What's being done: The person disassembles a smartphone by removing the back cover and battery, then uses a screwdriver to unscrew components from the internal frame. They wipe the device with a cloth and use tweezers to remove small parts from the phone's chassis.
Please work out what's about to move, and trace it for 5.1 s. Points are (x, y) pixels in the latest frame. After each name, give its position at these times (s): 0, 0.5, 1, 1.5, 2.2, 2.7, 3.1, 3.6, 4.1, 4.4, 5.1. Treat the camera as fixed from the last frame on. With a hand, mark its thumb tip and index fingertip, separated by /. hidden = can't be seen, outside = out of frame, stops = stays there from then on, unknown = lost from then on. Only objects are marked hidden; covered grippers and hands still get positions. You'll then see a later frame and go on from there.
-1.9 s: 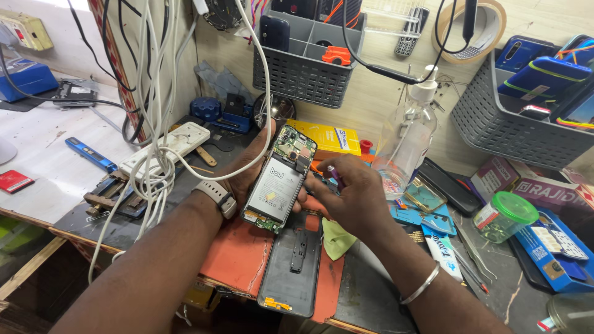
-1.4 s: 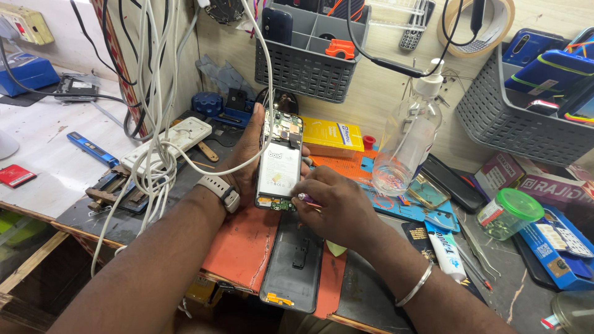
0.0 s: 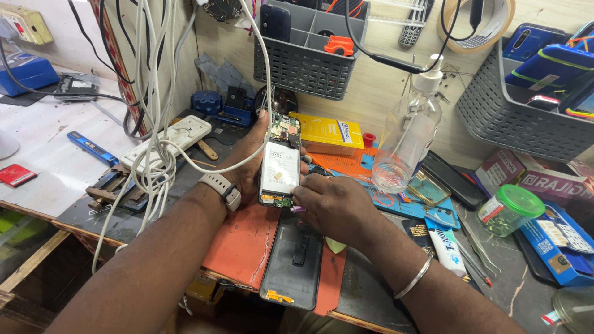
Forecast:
opened smartphone chassis: (280, 161) (284, 182) (287, 183) (290, 185) (292, 194) (292, 181) (279, 151) (277, 150) (278, 150) (277, 146) (271, 143)
silver phone battery: (280, 169) (281, 191) (283, 192) (285, 194) (290, 202) (290, 189) (280, 158) (279, 158) (279, 159) (278, 154) (274, 149)
purple precision screwdriver: (298, 209) (325, 169) (341, 166) (326, 175) (337, 168) (348, 155) (329, 178) (312, 186) (308, 186) (311, 195) (311, 208)
left hand: (260, 108)/(297, 134) (281, 123)/(321, 165) (288, 126)/(321, 174) (290, 126)/(325, 169) (301, 135)/(322, 193) (290, 121)/(320, 168) (241, 95)/(300, 128) (237, 96)/(297, 127) (244, 99)/(298, 129) (245, 99)/(294, 126) (234, 102)/(284, 123)
right hand: (303, 219)/(297, 198) (306, 179)/(317, 159) (323, 168)/(330, 163) (309, 179)/(313, 168) (310, 179)/(310, 182) (329, 153)/(322, 168) (323, 173)/(309, 181) (310, 179)/(294, 183) (304, 180)/(290, 181) (288, 195)/(282, 185) (282, 203)/(276, 184)

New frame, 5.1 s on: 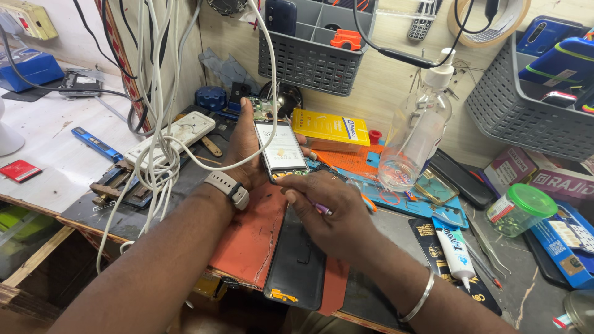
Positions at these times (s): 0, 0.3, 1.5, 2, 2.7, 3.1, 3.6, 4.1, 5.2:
opened smartphone chassis: (277, 141) (275, 140) (279, 136) (279, 140) (294, 168) (266, 135) (269, 138) (269, 137) (277, 137)
silver phone battery: (279, 147) (279, 144) (291, 145) (290, 153) (320, 159) (344, 155) (329, 172) (325, 173) (338, 119)
purple precision screwdriver: (317, 207) (314, 200) (301, 169) (321, 197) (365, 170) (384, 159) (368, 166) (363, 168) (372, 118)
left hand: (239, 99)/(290, 121) (233, 101)/(281, 116) (285, 119)/(290, 120) (296, 145)/(300, 133) (298, 136)/(312, 145) (260, 108)/(279, 116) (263, 108)/(279, 111) (265, 110)/(282, 118) (273, 114)/(291, 114)
right hand: (288, 201)/(282, 182) (290, 209)/(278, 185) (299, 194)/(291, 175) (306, 189)/(303, 179) (339, 163)/(335, 156) (368, 150)/(365, 145) (349, 160)/(350, 157) (347, 167)/(347, 156) (347, 112)/(346, 107)

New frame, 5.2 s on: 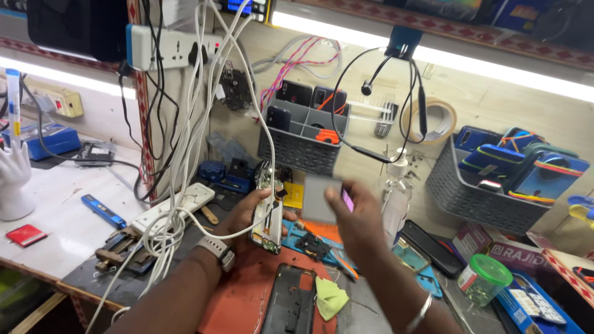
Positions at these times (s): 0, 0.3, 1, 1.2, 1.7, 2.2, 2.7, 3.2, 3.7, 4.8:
opened smartphone chassis: (268, 210) (268, 216) (268, 216) (268, 221) (267, 222) (268, 214) (264, 219) stops
silver phone battery: (320, 199) (335, 118) hidden hidden hidden hidden hidden hidden hidden hidden
purple precision screwdriver: (347, 199) (363, 123) (351, 121) (347, 145) (317, 227) (341, 115) (330, 113) (294, 288) (300, 270) (285, 275)
black motherboard cover plate: (313, 245) (313, 245) (313, 245) (313, 245) (310, 241) (320, 134) hidden hidden hidden hidden
left hand: (266, 190)/(281, 190) (269, 194)/(284, 197) (268, 192)/(285, 194) (269, 192)/(283, 196) (269, 197)/(282, 195) (268, 195)/(281, 204) (267, 196)/(280, 208) (266, 192)/(280, 206) (267, 193)/(279, 203) (264, 196)/(277, 199)
right hand: (327, 194)/(327, 188) (338, 116)/(340, 111) (328, 125)/(337, 113) (324, 150)/(336, 134) (319, 256)/(315, 245) (338, 139)/(333, 132) (316, 137)/(315, 114) (302, 329)/(287, 291) (303, 306)/(293, 274) (286, 308)/(280, 279)

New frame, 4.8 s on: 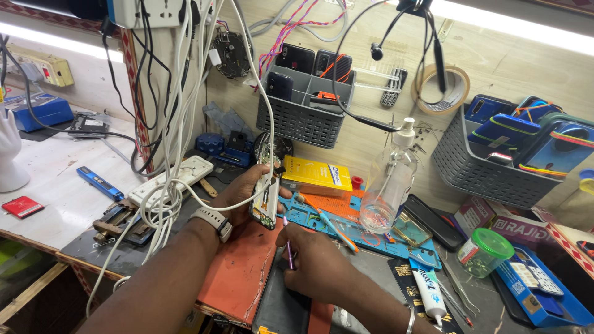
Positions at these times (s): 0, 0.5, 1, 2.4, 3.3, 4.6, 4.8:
opened smartphone chassis: (266, 188) (269, 203) (269, 205) (276, 204) (285, 214) (292, 213) (292, 213)
purple precision screwdriver: (289, 244) (375, 115) (359, 73) (322, 219) (317, 212) stops
narrow black speaker module: hidden (340, 136) (334, 99) hidden hidden hidden hidden
left hand: (267, 165)/(279, 169) (280, 175)/(286, 192) (280, 175)/(284, 191) (278, 171)/(297, 189) (292, 184)/(311, 207) (304, 182)/(319, 210) (298, 185)/(316, 206)
right hand: (290, 275)/(284, 248) (351, 139)/(363, 113) (343, 96)/(350, 70) (310, 222)/(318, 207) (301, 214)/(308, 203) (310, 212)/(313, 206) (310, 210)/(311, 200)

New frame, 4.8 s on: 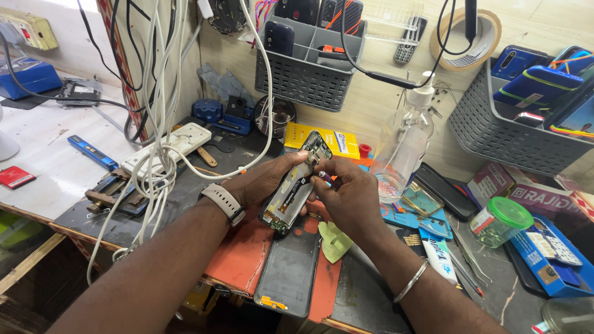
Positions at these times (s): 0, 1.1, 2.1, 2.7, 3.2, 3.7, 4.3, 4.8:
opened smartphone chassis: (295, 183) (263, 149) (279, 166) (280, 156) (295, 172) (289, 180) stops
purple precision screwdriver: (326, 178) (320, 197) (337, 209) stops
white and blue glue tube: (439, 257) (439, 257) (439, 257) (457, 213) (469, 235) stops
left hand: (301, 153)/(321, 175) (263, 114)/(283, 132) (289, 151)/(290, 152) (283, 142)/(283, 129) (299, 157)/(298, 155) (288, 138)/(317, 175) (287, 135)/(311, 169) (295, 141)/(311, 180)
right hand: (315, 180)/(316, 170) (329, 199)/(329, 191) (428, 245)/(463, 214) (431, 215)/(452, 200) (325, 160)/(337, 148) (323, 169)/(336, 153) (314, 175)/(330, 148) (303, 180)/(333, 156)

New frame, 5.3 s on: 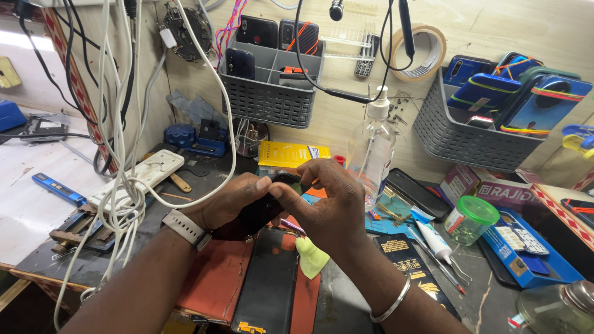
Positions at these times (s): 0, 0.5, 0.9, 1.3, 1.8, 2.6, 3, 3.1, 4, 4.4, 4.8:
left hand: (263, 177)/(286, 209) (268, 183)/(285, 218) (271, 185)/(286, 219) (268, 187)/(287, 220) (267, 169)/(290, 198) (267, 172)/(288, 201) (268, 168)/(288, 198) (269, 167)/(290, 196) (273, 186)/(290, 216) (272, 186)/(290, 217) (270, 178)/(294, 206)
right hand: (274, 193)/(305, 188) (300, 178)/(301, 182) (299, 183)/(302, 182) (296, 188)/(295, 183) (287, 204)/(301, 207) (287, 199)/(301, 178) (283, 198)/(300, 174) (282, 196)/(300, 176) (304, 186)/(310, 186) (303, 187)/(315, 192) (299, 188)/(305, 188)

